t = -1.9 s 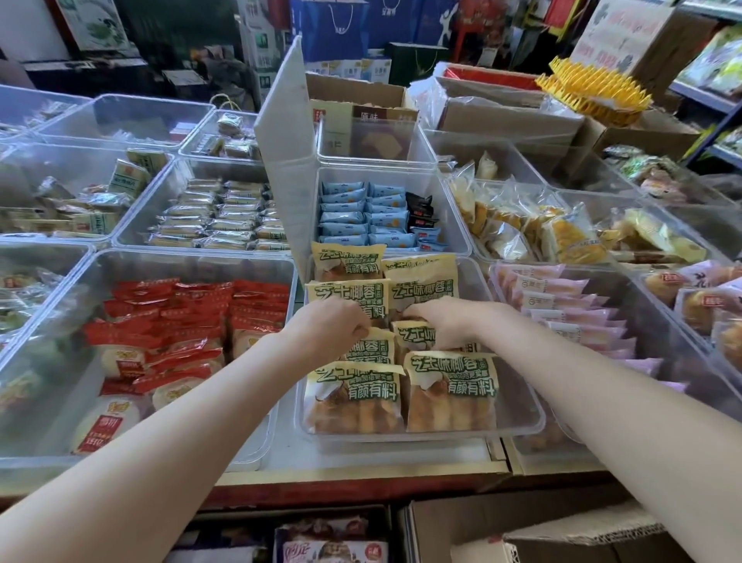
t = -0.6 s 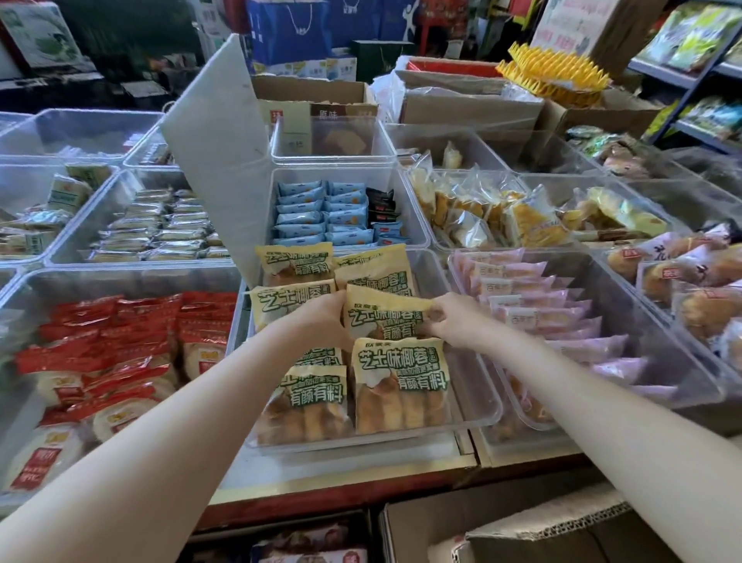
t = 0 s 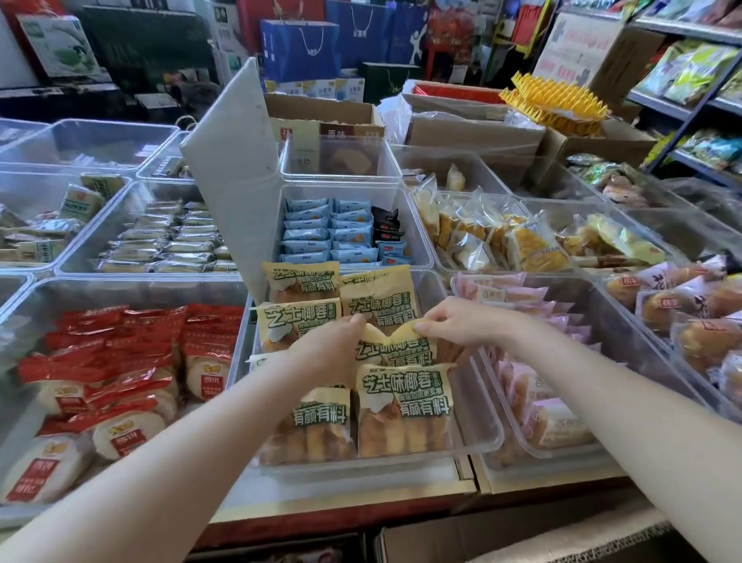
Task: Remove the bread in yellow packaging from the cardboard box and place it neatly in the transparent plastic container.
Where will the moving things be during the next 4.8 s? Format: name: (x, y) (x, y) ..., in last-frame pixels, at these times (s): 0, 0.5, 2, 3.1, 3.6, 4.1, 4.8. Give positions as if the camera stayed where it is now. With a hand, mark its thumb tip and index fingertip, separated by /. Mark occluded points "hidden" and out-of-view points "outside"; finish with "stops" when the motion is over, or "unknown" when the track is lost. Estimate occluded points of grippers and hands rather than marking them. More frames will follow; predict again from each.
yellow bread packet: (307, 426) (307, 426) (307, 426) (292, 429) (289, 420) (293, 404) (292, 409)
left hand: (360, 368)/(368, 324) (382, 305)/(376, 301) (267, 291)/(262, 298) (266, 399)/(272, 380) (262, 333)/(263, 335) (347, 459)/(377, 437) (363, 459)/(365, 445)
right hand: (411, 323)/(419, 343) (398, 296)/(377, 266) (306, 266)/(301, 271) (305, 437)/(312, 387) (425, 310)/(413, 317) (437, 432)/(390, 432) (426, 427)/(420, 436)

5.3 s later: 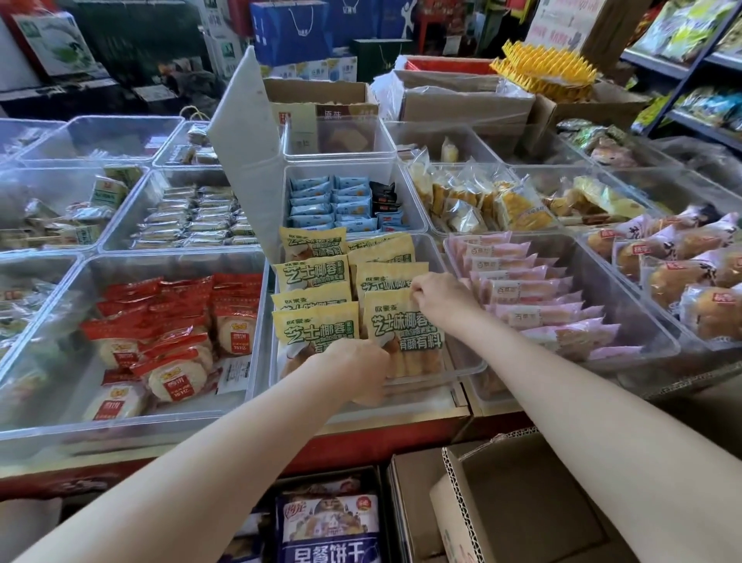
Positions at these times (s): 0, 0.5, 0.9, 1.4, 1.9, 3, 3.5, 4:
yellow bread packet: (388, 280) (388, 280) (388, 280) (370, 292) (389, 289) stops
yellow bread packet: (313, 243) (313, 243) (313, 243) (313, 243) (319, 244) (314, 245) (293, 227) (293, 227)
left hand: (370, 381)/(387, 371) (378, 340)/(389, 325) (322, 303)/(317, 275) (326, 308)/(316, 282) (303, 243)/(303, 241) (309, 259)/(297, 269) (305, 278)/(303, 269) (298, 288)/(313, 260)
right hand: (422, 286)/(410, 298) (444, 316)/(442, 327) (365, 299)/(360, 254) (362, 298)/(369, 302) (347, 232)/(340, 241) (308, 237)/(320, 247) (303, 219)/(315, 219) (334, 272)/(319, 265)

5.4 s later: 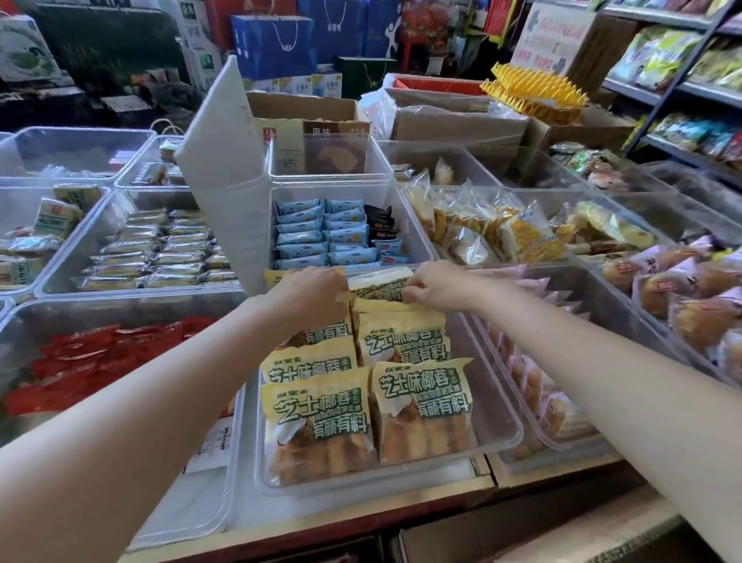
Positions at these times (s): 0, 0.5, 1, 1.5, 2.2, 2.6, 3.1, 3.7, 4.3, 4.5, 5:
yellow bread packet: (319, 330) (319, 330) (319, 330) (319, 330) (319, 330) (319, 330) (319, 330) (319, 330) (300, 325) (306, 330) (311, 320)
yellow bread packet: (380, 286) (377, 273) (384, 277) (383, 274) (382, 271) (372, 275) (372, 274) (376, 273) (376, 273) (376, 273) (364, 281)
left hand: (343, 299)/(346, 285) (357, 308)/(355, 280) (367, 259)/(355, 271) (355, 272)/(358, 263) (367, 266)/(367, 256) (359, 280)/(359, 279) (326, 285)/(334, 278) (325, 345)/(328, 322) (267, 331)/(285, 326) (273, 344)/(296, 342) (261, 307)/(274, 320)
right hand: (401, 290)/(401, 294) (416, 283)/(388, 245) (400, 282)/(409, 258) (399, 278)/(394, 278) (410, 255)/(420, 269) (395, 284)/(385, 272) (398, 284)/(395, 285) (395, 340)/(393, 336) (343, 315)/(330, 326) (353, 321)/(342, 332) (367, 260)/(344, 280)

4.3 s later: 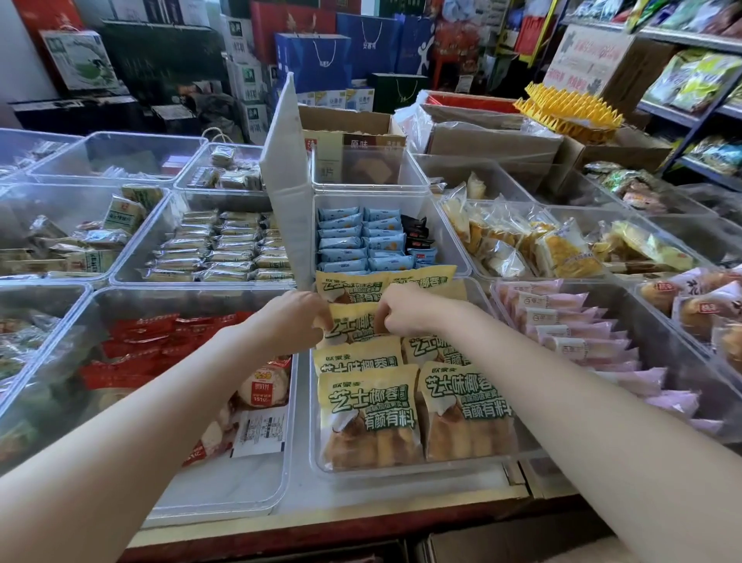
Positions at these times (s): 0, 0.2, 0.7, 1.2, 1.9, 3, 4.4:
yellow bread packet: (351, 287) (351, 287) (351, 287) (351, 287) (356, 293) (357, 285) (369, 283)
yellow bread packet: (420, 277) (420, 277) (410, 285) (409, 283) (437, 272) (437, 272) (415, 280)
left hand: (322, 326)/(336, 323) (327, 338)/(346, 339) (317, 303)/(328, 316) (313, 326)/(324, 338) (337, 298)/(330, 297) (342, 290)/(346, 303) (371, 305)/(362, 290)
right hand: (392, 316)/(377, 325) (400, 322)/(387, 332) (417, 265)/(395, 283) (419, 261)/(396, 278) (393, 286)/(376, 297) (376, 281)/(366, 252) (449, 276)/(423, 278)

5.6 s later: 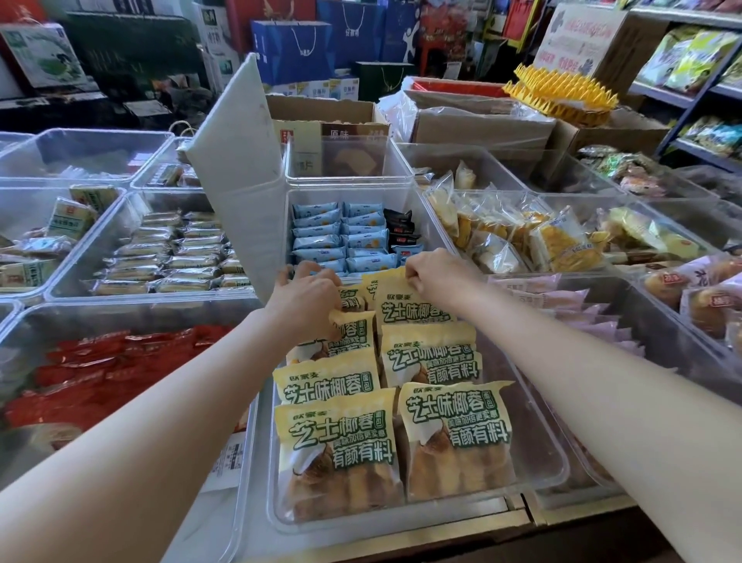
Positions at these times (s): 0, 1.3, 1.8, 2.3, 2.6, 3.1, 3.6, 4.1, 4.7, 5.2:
yellow bread packet: (430, 355) (414, 358) (432, 350) (432, 350) (432, 350) (432, 350) (432, 350) (432, 350) (436, 371) (438, 359)
left hand: (343, 333)/(340, 310) (317, 351)/(326, 353) (330, 388)/(345, 358) (566, 419)/(565, 416) (493, 463)/(498, 445) (440, 515)/(450, 480) (445, 517)/(438, 504) (419, 361)/(419, 310) (400, 367)/(400, 369) (390, 291)/(401, 290)
right hand: (415, 274)/(409, 278) (408, 363)/(404, 359) (528, 353)/(467, 334) (731, 396)/(645, 394) (612, 441)/(560, 383) (479, 470)/(466, 367) (469, 459)/(471, 428) (451, 348)/(443, 300) (461, 375)/(448, 369) (436, 292)/(418, 289)

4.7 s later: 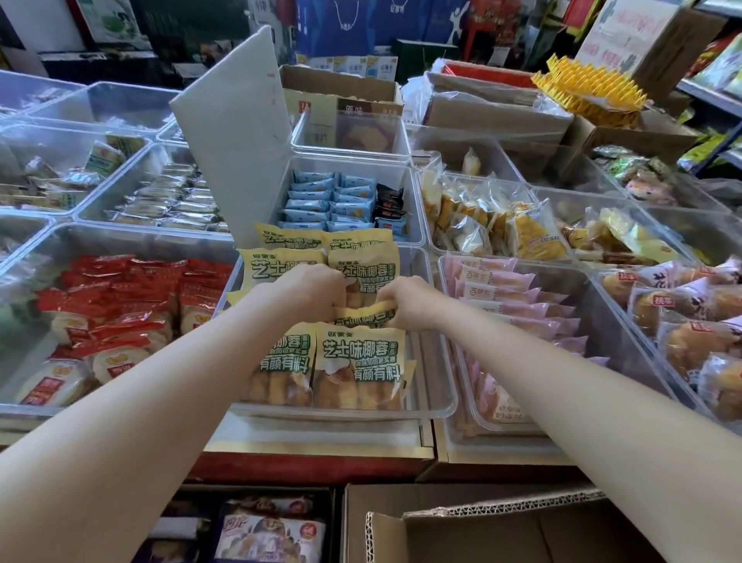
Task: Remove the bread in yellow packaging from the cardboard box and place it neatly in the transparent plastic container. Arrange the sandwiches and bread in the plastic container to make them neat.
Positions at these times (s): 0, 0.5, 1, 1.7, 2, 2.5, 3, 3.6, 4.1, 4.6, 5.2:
yellow bread packet: (364, 270) (357, 262) (348, 273) (370, 265) stops
left hand: (333, 307)/(336, 311) (330, 241)/(342, 243) (334, 285)/(338, 284) (265, 221)/(294, 215) (374, 268)/(395, 262) (487, 373)/(483, 367) (516, 367)/(517, 337) (500, 315)/(502, 278) (492, 296)/(481, 266) (481, 298)/(465, 260) (486, 301)/(477, 275)
right hand: (385, 322)/(377, 317) (378, 251)/(366, 249) (358, 254)/(358, 256) (478, 252)/(450, 252) (487, 262)/(459, 254) (557, 332)/(530, 334) (564, 388)/(543, 348) (540, 300)/(531, 275) (485, 287)/(478, 261) (487, 279)/(479, 257) (485, 258)/(483, 234)

